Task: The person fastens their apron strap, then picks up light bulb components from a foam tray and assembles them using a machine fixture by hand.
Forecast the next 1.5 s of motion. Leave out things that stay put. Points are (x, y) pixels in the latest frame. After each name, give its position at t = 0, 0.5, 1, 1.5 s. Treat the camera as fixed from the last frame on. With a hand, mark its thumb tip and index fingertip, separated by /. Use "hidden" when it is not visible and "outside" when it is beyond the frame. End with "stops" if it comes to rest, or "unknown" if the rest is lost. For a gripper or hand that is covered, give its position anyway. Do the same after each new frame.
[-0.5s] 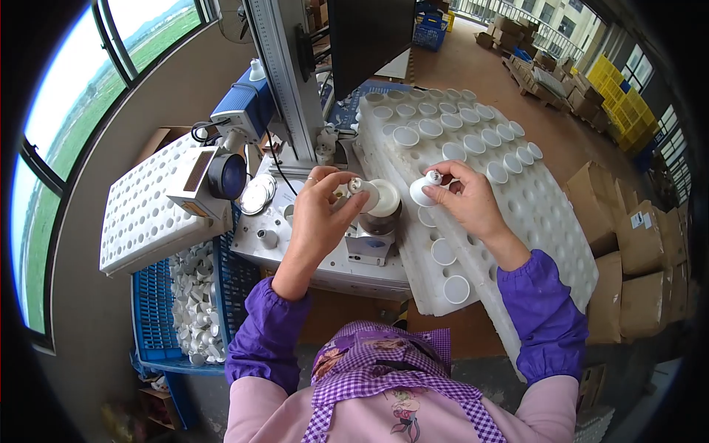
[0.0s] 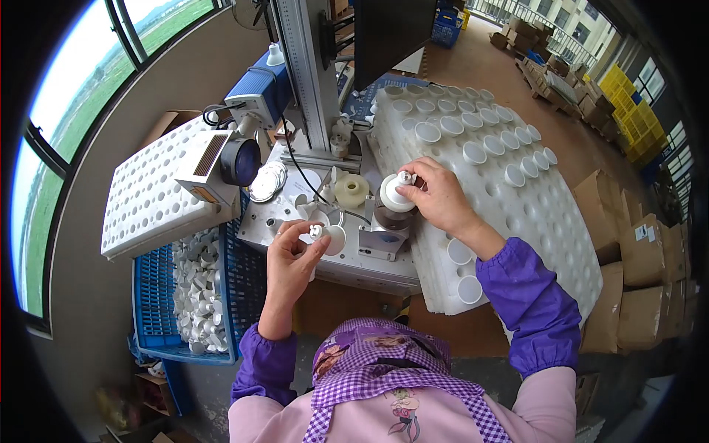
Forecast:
white light bulb: (327, 237) (351, 255) (366, 275) (387, 277)
left hand: (327, 239)/(320, 228) (350, 258)/(347, 247) (364, 278)/(360, 263) (386, 285)/(383, 267)
right hand: (402, 190)/(403, 175) (400, 191)/(402, 173) (480, 164)/(465, 144) (489, 172)/(483, 153)

